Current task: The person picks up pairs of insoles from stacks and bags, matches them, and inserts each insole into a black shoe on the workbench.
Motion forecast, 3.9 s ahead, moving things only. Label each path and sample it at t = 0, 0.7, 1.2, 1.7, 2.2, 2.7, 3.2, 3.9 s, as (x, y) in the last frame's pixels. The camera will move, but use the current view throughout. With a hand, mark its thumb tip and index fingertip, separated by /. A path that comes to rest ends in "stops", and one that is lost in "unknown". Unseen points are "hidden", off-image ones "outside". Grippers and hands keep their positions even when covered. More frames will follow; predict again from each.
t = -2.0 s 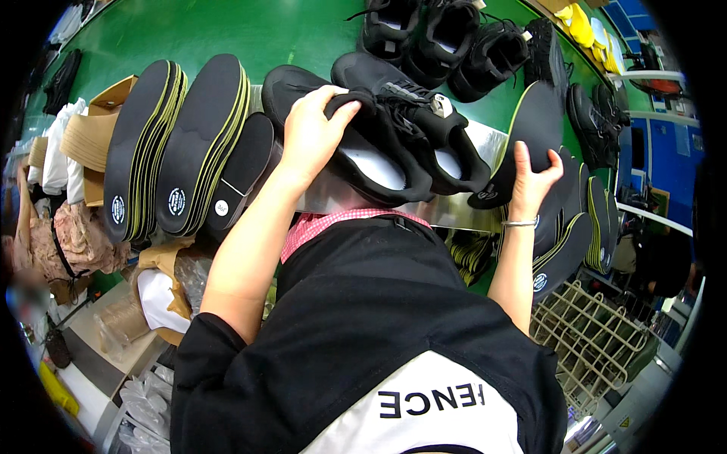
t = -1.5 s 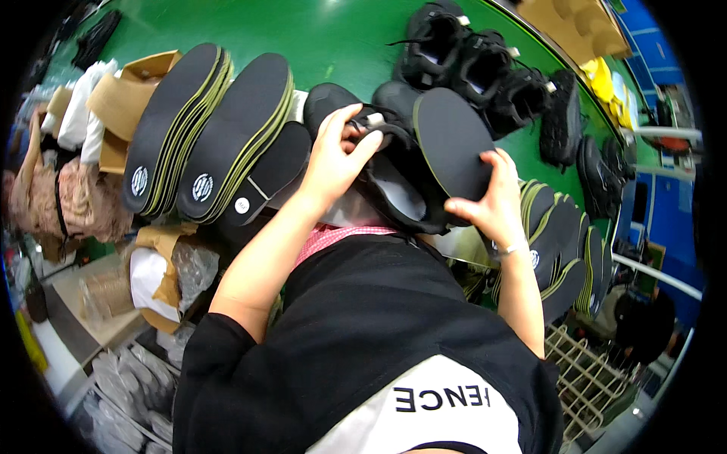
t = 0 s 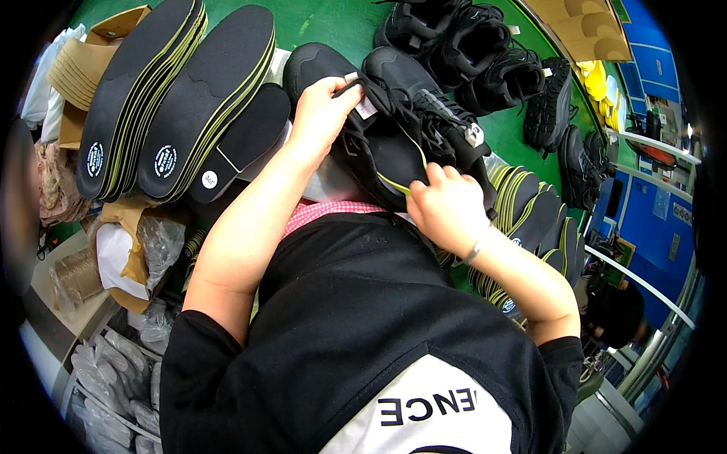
black shoe: (352, 127) (355, 128) (354, 122) (358, 134) (347, 125) (403, 126) (416, 129) (430, 110)
black shoe: (432, 113) (432, 113) (432, 113) (432, 113) (432, 113) (432, 113) (432, 113) (479, 187)
black shoe: (468, 43) (468, 43) (468, 43) (468, 43) (454, 27) (513, 67) (502, 71) (502, 71)
black insole with yellow underside: (407, 170) (382, 157) (377, 154) (382, 171) (371, 170) (392, 163) (391, 153) (466, 172)
left hand: (362, 87)/(361, 87) (359, 87)/(358, 85) (353, 89)/(350, 87) (362, 140)/(324, 99) (355, 177)/(328, 121) (374, 154)/(372, 107) (377, 120)/(379, 82) (471, 207)/(474, 151)
right hand: (415, 200)/(423, 197) (395, 180)/(384, 166) (400, 210)/(395, 192) (421, 110)/(415, 99) (437, 18)/(414, 32) (501, 83)/(521, 81) (574, 215)/(582, 212) (516, 269)/(539, 280)

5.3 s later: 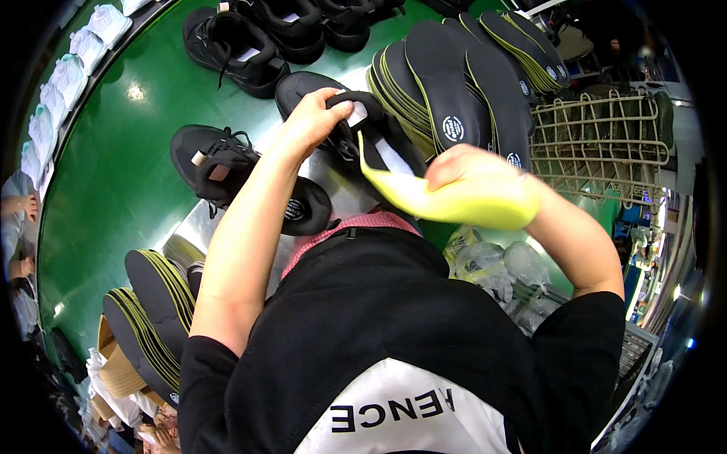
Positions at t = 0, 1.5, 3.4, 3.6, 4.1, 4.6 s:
black shoe: (233, 176) (233, 176) (233, 176) (233, 184) (232, 172) (122, 232)
black shoe: (346, 134) (354, 143) (357, 138) (317, 132) (300, 140) (146, 147)
black insole with yellow underside: (449, 193) (389, 155) (382, 158) (339, 156) hidden hidden
left hand: (354, 106)/(351, 100) (356, 114)/(351, 107) (345, 149)/(327, 125) (307, 194)/(261, 185) (301, 189)/(273, 186) (112, 196)/(114, 189)
right hand: (431, 186)/(432, 195) (408, 175)/(410, 171) (400, 209)/(402, 196) (348, 211)/(353, 193) (339, 229)/(321, 200) (692, 281)/(679, 273)

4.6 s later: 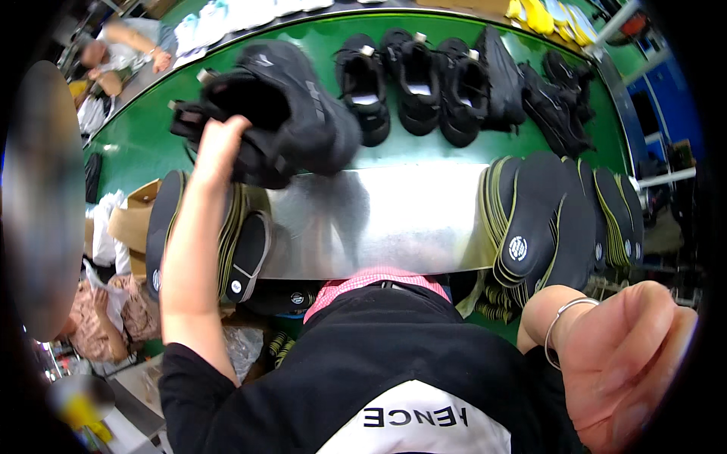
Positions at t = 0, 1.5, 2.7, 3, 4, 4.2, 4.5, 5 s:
black shoe: (233, 145) (206, 122) stops
black shoe: (290, 108) (243, 106) stops
black shoe: (362, 89) (368, 179) (350, 169) (356, 178) (362, 188) (354, 181) (357, 177) (362, 182)
black shoe: (412, 79) (428, 193) (419, 172) stops
black insole with yellow underside: (532, 213) (532, 213) (421, 221) (410, 232) (387, 216) (383, 209) (381, 199) (382, 203)
left hand: (247, 118)/(250, 115) (348, 229)/(327, 188) (373, 148)/(367, 142) (371, 153)/(372, 155) (376, 155)/(374, 155) (376, 156)/(373, 156) (370, 151)/(370, 152) (366, 154)/(368, 154)

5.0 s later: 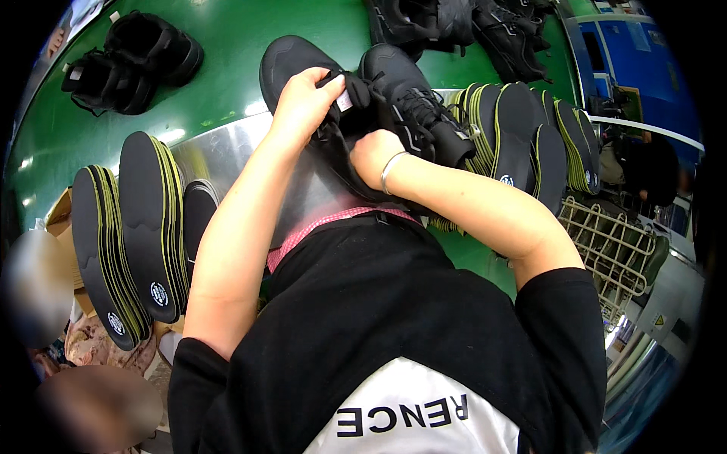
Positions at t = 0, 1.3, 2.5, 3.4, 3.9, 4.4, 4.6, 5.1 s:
black shoe: (332, 113) (289, 107) (289, 107) (289, 107) (289, 107) (289, 107) (256, 120) (200, 71)
black shoe: (415, 104) (417, 132) (392, 135) (388, 139) (390, 138) (384, 142) (334, 117) (266, 82)
black insole with yellow underside: (358, 136) (296, 161) hidden hidden hidden hidden hidden hidden
black insole with yellow underside: (550, 168) (552, 192) (467, 187) (427, 159) (432, 173) (421, 175) (376, 156) hidden
left hand: (342, 79)/(337, 79) (455, 141)/(457, 120) (422, 118)/(418, 111) (420, 117)/(416, 109) (419, 115)/(413, 105) (341, 164)/(319, 154) (363, 173)/(296, 150) (228, 74)/(211, 83)
right hand: (365, 164)/(367, 165) (541, 181)/(566, 180) (471, 227)/(485, 215) (433, 184)/(429, 177) (448, 217)/(437, 201) (434, 221)/(428, 213) (389, 203)/(387, 197) (393, 113)/(391, 90)

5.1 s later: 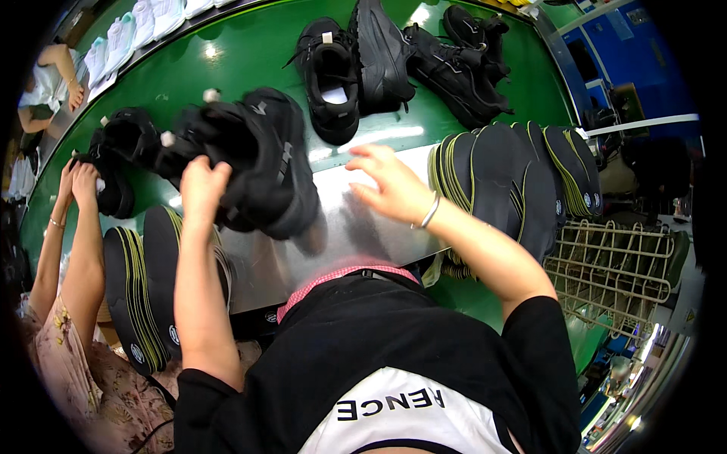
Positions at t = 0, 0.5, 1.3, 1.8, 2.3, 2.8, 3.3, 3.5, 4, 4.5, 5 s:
black shoe: (204, 153) (173, 116) stops
black shoe: (264, 159) (225, 99) stops
black shoe: (328, 79) (328, 79) (322, 191) (325, 191) (317, 192) (316, 197) stops
black shoe: (381, 57) (379, 57) (385, 175) (378, 175) stops
black insole with yellow underside: (496, 182) (496, 182) (496, 182) (487, 183) (506, 171) (391, 236) (371, 232) (371, 234) (347, 206) (342, 203) (344, 227)
left hand: (221, 164)/(210, 170) (288, 104)/(283, 85) (338, 271)/(335, 252) (319, 214)/(325, 204) (325, 200)/(320, 169) (318, 167)/(319, 172) (320, 166)/(319, 171) (320, 166)/(320, 170) (320, 166)/(319, 168) (319, 170)/(318, 168) (315, 170)/(311, 168)
right hand: (353, 188)/(350, 167) (390, 91)/(404, 87) (393, 252)/(402, 238) (465, 178)/(500, 174) (502, 182)/(509, 174) (397, 257)/(404, 251) (372, 276)/(382, 241) (376, 267)/(389, 254) (343, 227)/(347, 224) (348, 232)/(345, 223) (361, 273)/(361, 249)

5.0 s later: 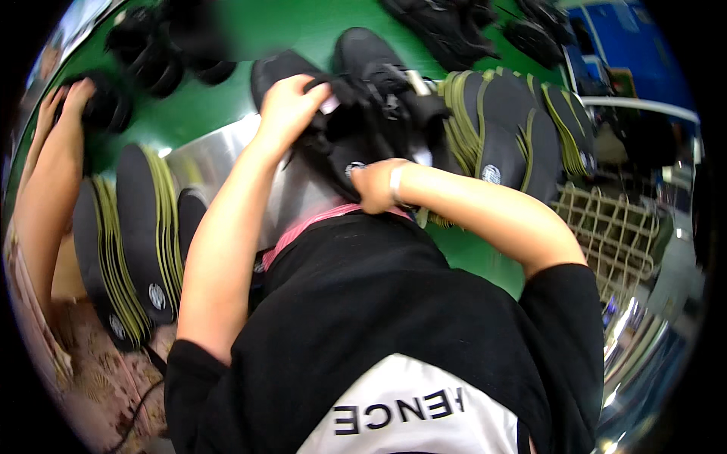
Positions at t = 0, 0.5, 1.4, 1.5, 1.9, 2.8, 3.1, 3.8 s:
black shoe: (324, 123) (289, 133) (286, 120) stops
black shoe: (392, 93) (392, 93) (392, 93) (392, 93) (392, 93) (396, 100) (415, 106) (393, 103)
black insole with yellow underside: (349, 157) (305, 157) (338, 167) stops
black insole with yellow underside: (541, 157) (541, 157) (537, 165) (540, 166) (516, 139) (536, 169) (523, 187) (445, 165)
left hand: (324, 88)/(317, 90) (272, 102)/(266, 84) (451, 48)/(450, 69) (402, 40)/(405, 62) (423, 72)/(397, 47) (454, 124)/(456, 109) (464, 84)/(451, 77) (404, 88)/(402, 75)
right hand: (370, 205)/(367, 181) (469, 151)/(469, 134) (529, 167)/(553, 162) (539, 169)/(565, 162) (511, 177)/(513, 152) (539, 186)/(521, 167) (525, 197)/(509, 194) (421, 144)/(429, 145)

